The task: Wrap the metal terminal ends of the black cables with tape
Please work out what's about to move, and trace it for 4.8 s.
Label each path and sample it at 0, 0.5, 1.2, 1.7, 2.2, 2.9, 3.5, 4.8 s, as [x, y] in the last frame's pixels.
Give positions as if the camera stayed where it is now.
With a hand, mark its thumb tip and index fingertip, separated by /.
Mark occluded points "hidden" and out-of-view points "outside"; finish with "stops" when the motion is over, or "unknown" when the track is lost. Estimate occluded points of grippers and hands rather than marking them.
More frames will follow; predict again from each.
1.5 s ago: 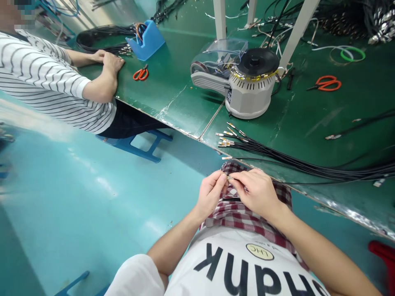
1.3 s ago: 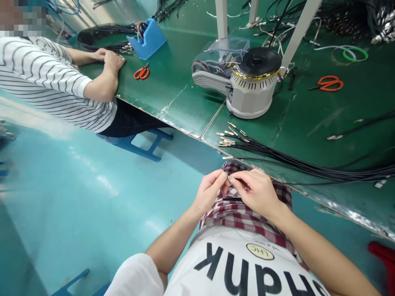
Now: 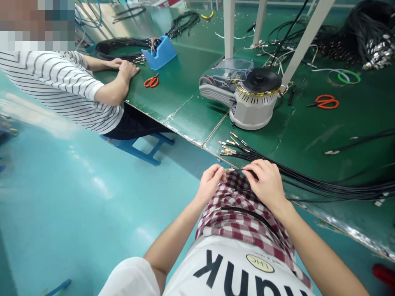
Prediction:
black cable with metal terminal: [305, 188] [304, 196] [304, 198] [306, 199] stops
left hand: [224, 167]/[226, 177] [225, 174]/[225, 186] [226, 177]/[225, 189] [227, 178]/[226, 189] [227, 180]/[227, 190] [228, 182]/[227, 192] [234, 188]/[233, 182] [230, 182]/[228, 193]
right hand: [245, 171]/[244, 170] [235, 181]/[231, 176] [236, 184]/[235, 178] [236, 184]/[234, 180] [236, 185]/[233, 182] [236, 186]/[234, 184] [240, 185]/[237, 183] [234, 187]/[233, 186]

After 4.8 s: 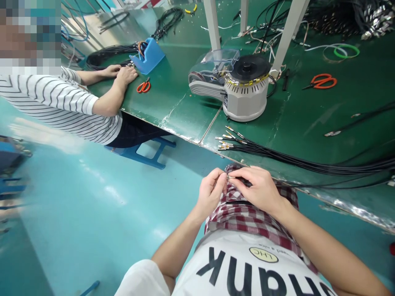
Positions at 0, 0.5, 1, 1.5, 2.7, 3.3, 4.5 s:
black cable with metal terminal: [305, 185] [305, 185] [305, 185] [308, 187] [320, 190] hidden hidden
black cable with metal terminal: hidden hidden hidden hidden [314, 171] [301, 187] [295, 188]
left hand: [226, 175]/[226, 186] [228, 173]/[226, 186] [232, 176]/[230, 183] [238, 172]/[235, 173] [227, 156]/[228, 155] [218, 168]/[222, 179] [222, 171]/[223, 186]
right hand: [231, 180]/[230, 179] [233, 180]/[230, 173] [238, 178]/[234, 175] [242, 175]/[240, 178] [257, 153]/[255, 153] [230, 173]/[228, 167] [228, 178]/[225, 175]

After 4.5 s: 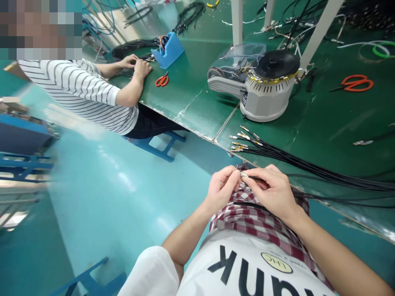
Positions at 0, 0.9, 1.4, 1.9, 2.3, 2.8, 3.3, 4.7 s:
black cable with metal terminal: [318, 197] [340, 201] hidden hidden hidden hidden hidden hidden
black cable with metal terminal: hidden [331, 177] [328, 189] [327, 197] [325, 197] [321, 196] [318, 195] hidden
left hand: [239, 171]/[238, 186] [243, 163]/[240, 168] [233, 161]/[235, 172] [240, 176]/[237, 172] [233, 172]/[233, 170] [232, 170]/[234, 182] [236, 170]/[235, 185] [237, 162]/[234, 166]
right hand: [243, 179]/[241, 176] [266, 153]/[267, 153] [251, 170]/[251, 162] [246, 174]/[242, 169] [246, 175]/[243, 170] [243, 174]/[242, 171] [242, 177]/[241, 175] [244, 169]/[239, 161]

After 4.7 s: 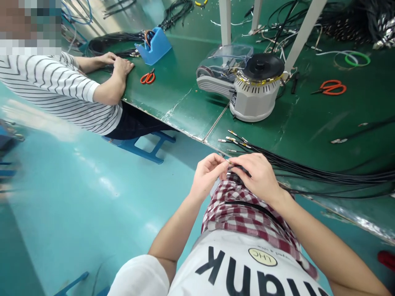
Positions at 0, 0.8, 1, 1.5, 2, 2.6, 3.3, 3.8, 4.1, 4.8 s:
black cable with metal terminal: [305, 189] [297, 190] [295, 189] [294, 189] [297, 190] hidden hidden hidden hidden hidden
black cable with metal terminal: hidden hidden hidden hidden hidden [303, 180] [300, 182] [300, 183] [297, 182] [292, 183]
left hand: [228, 162]/[226, 166] [228, 164]/[227, 175] [228, 164]/[228, 175] [230, 166]/[229, 177] [228, 175]/[226, 185] [225, 166]/[228, 171] [229, 167]/[232, 176] [230, 167]/[231, 177] stops
right hand: [235, 169]/[231, 161] [233, 171]/[232, 170] [233, 171]/[233, 172] [234, 172]/[234, 175] [235, 176]/[236, 174] [244, 165]/[243, 163] [237, 170]/[235, 166] [236, 171]/[233, 167] [234, 172]/[231, 170] [232, 172]/[229, 171]

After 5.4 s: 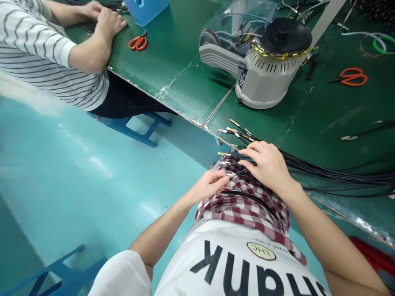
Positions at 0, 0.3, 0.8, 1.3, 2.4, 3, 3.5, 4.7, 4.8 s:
black cable with metal terminal: [307, 176] [303, 181] [301, 184] [301, 186] [295, 186] [297, 187] [304, 188] hidden hidden
left hand: [230, 176]/[228, 187] [219, 152]/[217, 164] [221, 158]/[219, 168] [221, 160]/[219, 169] [220, 163]/[219, 171] [223, 162]/[222, 171] [226, 165]/[223, 174] [232, 154]/[232, 163] [232, 154]/[232, 164]
right hand: [242, 161]/[242, 157] [241, 161]/[241, 159] [229, 165]/[226, 160] [228, 166]/[225, 162] [227, 169]/[224, 164] [228, 167]/[227, 167] [229, 168]/[230, 163] [237, 158]/[235, 157] [237, 159]/[235, 157]

